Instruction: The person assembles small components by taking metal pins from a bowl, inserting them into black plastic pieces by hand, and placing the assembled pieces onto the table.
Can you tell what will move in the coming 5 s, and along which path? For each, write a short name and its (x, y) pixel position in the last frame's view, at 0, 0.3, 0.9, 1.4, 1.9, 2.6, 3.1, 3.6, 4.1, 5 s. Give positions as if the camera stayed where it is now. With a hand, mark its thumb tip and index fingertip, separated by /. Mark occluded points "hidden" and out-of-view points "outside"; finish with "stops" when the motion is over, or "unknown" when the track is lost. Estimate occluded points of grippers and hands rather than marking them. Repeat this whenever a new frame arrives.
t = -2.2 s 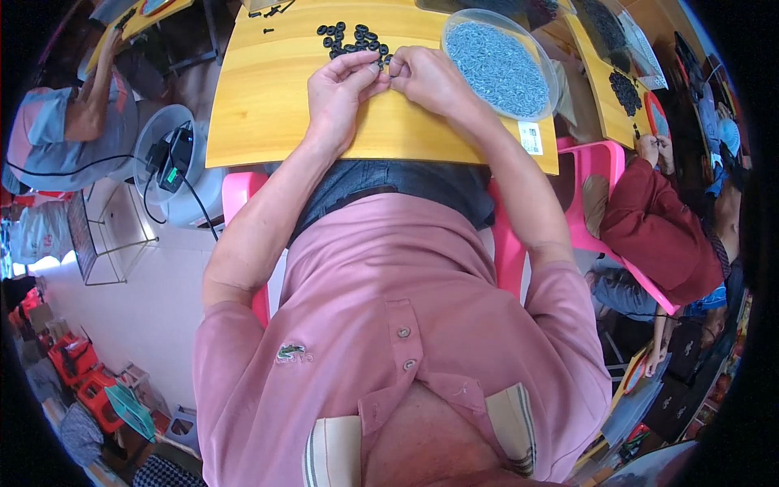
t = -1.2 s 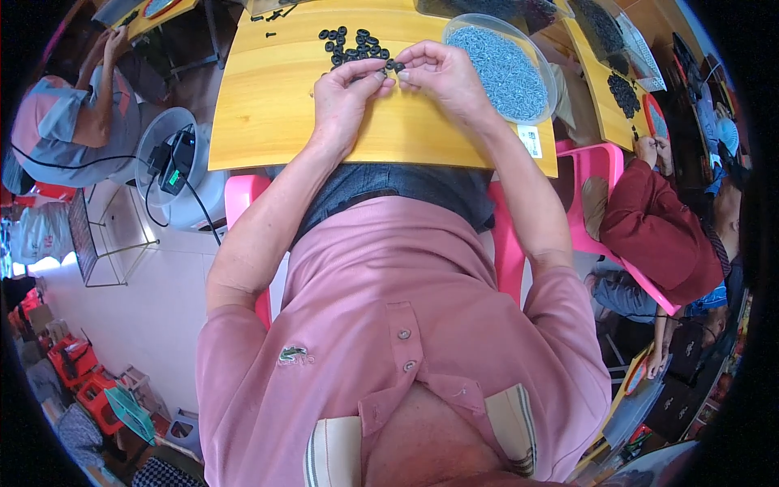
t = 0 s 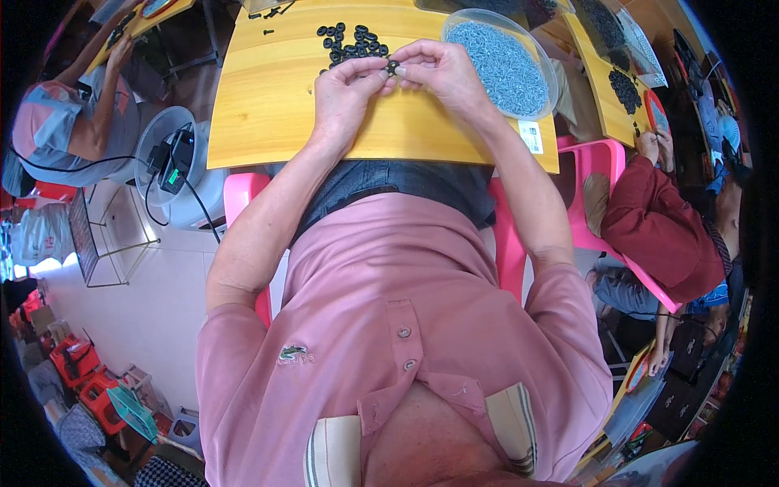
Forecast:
small black plastic plunger: (386, 69) (386, 69) (388, 72) hidden hidden hidden hidden hidden (355, 69) (357, 54)
black oval plastic piece: (393, 66) (392, 65) (393, 70) (402, 93) (399, 92) (370, 86) (370, 86) (357, 70) hidden hidden
left hand: (385, 72)/(385, 62) (383, 71)/(383, 63) (386, 74)/(386, 65) (402, 104)/(403, 81) (407, 102)/(398, 86) (361, 54)/(356, 44) (316, 32)/(315, 27) (355, 74)/(353, 63) (349, 76)/(350, 66) (353, 61)/(353, 52)
right hand: (401, 68)/(393, 59) (400, 68)/(392, 60) (400, 70)/(393, 64) (409, 83)/(402, 69) (407, 85)/(399, 71) (415, 38)/(411, 39) (372, 70)/(371, 61) (372, 66)/(369, 58) (369, 70)/(370, 63) (377, 55)/(370, 51)

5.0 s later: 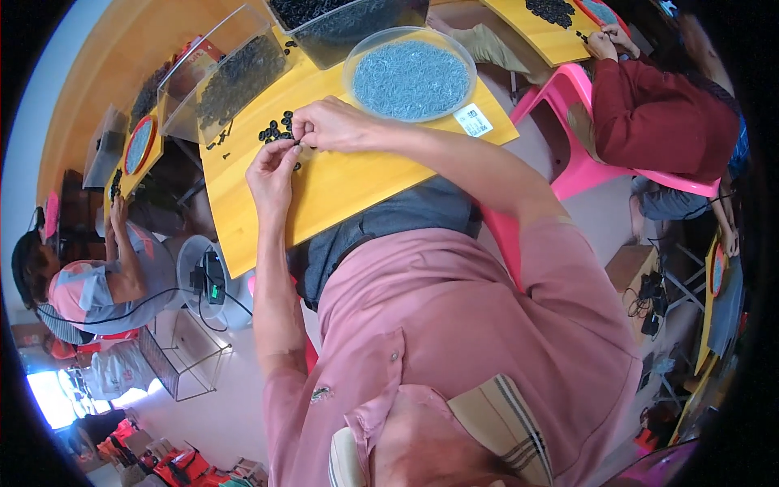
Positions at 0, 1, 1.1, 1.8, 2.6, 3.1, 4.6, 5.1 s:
small black plastic plunger: (296, 142) (249, 148) (248, 149) (239, 154) (225, 165) (222, 171) (275, 126) (277, 128)
left hand: (296, 149)/(293, 142) (249, 154)/(245, 150) (248, 154)/(244, 150) (242, 154)/(239, 151) (228, 167)/(221, 164) (226, 172)/(218, 169) (276, 128)/(273, 121) (277, 129)/(274, 122)
right hand: (308, 137)/(302, 135) (304, 193)/(301, 190) (310, 200)/(306, 198) (492, 224)/(481, 203) (515, 222)/(538, 195) (510, 216)/(532, 194) (399, 97)/(399, 89) (407, 96)/(406, 87)

